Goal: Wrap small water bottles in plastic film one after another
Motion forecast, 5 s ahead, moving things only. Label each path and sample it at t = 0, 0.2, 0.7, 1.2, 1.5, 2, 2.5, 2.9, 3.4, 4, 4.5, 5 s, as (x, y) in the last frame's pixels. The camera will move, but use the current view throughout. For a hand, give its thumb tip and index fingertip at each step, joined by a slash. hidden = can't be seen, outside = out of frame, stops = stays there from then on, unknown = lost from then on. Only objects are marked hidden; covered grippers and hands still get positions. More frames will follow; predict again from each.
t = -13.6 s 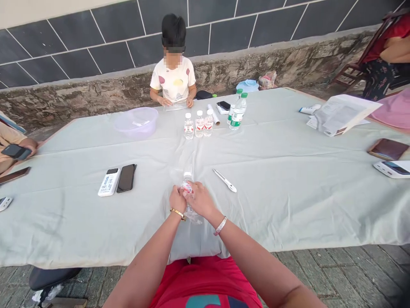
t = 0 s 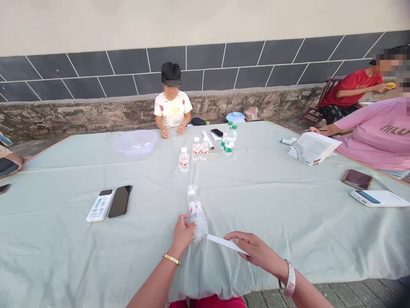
small water bottle with red label: (197, 214) (196, 215) (196, 208) (189, 222) (174, 218) (179, 228) (180, 226) (200, 195) (201, 190) stops
white utility knife: (225, 244) (232, 207) (229, 205) stops
clear plastic film: (197, 218) (197, 220) (196, 211) (189, 225) (189, 219) (179, 230) (171, 237) (161, 200) (143, 224) (167, 240) (174, 238) (168, 235)
left hand: (194, 220)/(189, 218) (192, 217)/(189, 216) (199, 218)/(194, 217) (190, 213)/(186, 212) (174, 219)/(171, 216) (164, 221)/(163, 228) (157, 216)/(155, 221) (141, 228)/(143, 227) (162, 252)/(161, 256) (163, 224)/(161, 228) (173, 228)/(172, 237) (170, 224)/(168, 228)
right hand: (231, 230)/(223, 233) (239, 211)/(232, 207) (200, 210)/(201, 200) (191, 208)/(188, 205) (208, 217)/(204, 217) (190, 231)/(189, 236) (174, 224)/(179, 217) (195, 200)/(202, 189) (198, 198)/(204, 191) (184, 247)/(177, 247) (179, 247)/(178, 250) (169, 247)/(164, 242)

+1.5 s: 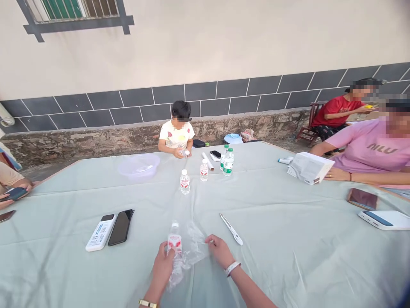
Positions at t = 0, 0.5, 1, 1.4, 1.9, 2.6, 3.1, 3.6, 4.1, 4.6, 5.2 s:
small water bottle with red label: (174, 248) (179, 261) (180, 258) (200, 221) (201, 216) (201, 216) (201, 216) (201, 216) (203, 213) (198, 177) (197, 177)
clear plastic film: (190, 249) (179, 264) (170, 271) (161, 227) (141, 256) (166, 275) (173, 272) (167, 269) (161, 261) (161, 252) (136, 164)
left hand: (174, 250)/(171, 246) (163, 251)/(161, 261) (156, 246)/(154, 251) (139, 261)/(140, 259) (160, 291)/(158, 297) (162, 255)/(159, 260) (172, 259)/(171, 271) (169, 255)/(167, 260) (164, 255)/(161, 254) (165, 247)/(165, 253) (143, 167)/(139, 162)
right hand: (210, 247)/(205, 247) (191, 265)/(189, 271) (174, 255)/(179, 247) (195, 227)/(202, 215) (198, 225)/(204, 217) (184, 283)/(176, 284) (179, 284)/(177, 288) (168, 283)/(162, 278) (198, 221)/(205, 217) (194, 183)/(201, 183) (194, 205)/(191, 202)

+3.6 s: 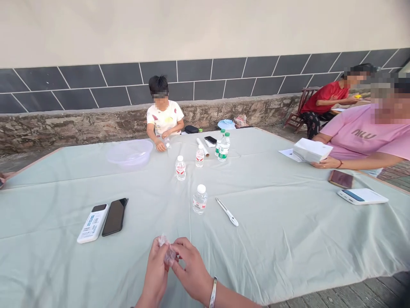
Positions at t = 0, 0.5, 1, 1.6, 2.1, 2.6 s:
small water bottle with red label: (200, 198) (200, 196) (194, 160) stops
clear plastic film: (168, 251) (161, 243) (161, 234) (126, 149) (124, 157) (124, 157)
left hand: (169, 239)/(168, 243) (164, 239)/(161, 237) (164, 231)/(164, 236) (134, 152)/(130, 147) (155, 215)/(158, 215) (180, 277)/(181, 280)
right hand: (170, 263)/(164, 259) (196, 203)/(202, 199) (190, 167)/(197, 167) (191, 188)/(188, 185) (189, 203)/(186, 195) (185, 262)/(174, 250)

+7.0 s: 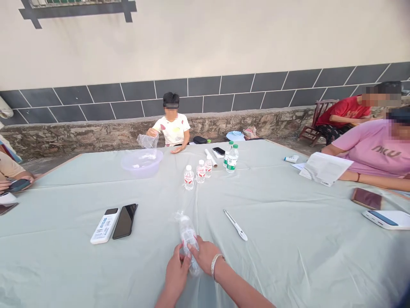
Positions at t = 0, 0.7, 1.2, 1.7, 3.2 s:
white utility knife: (236, 225) (200, 211) (235, 229) (237, 234) (236, 233)
right hand: (193, 241)/(197, 240) (206, 212)/(200, 211) (241, 238)/(235, 232) (201, 236)/(203, 233) (225, 234)/(218, 228)

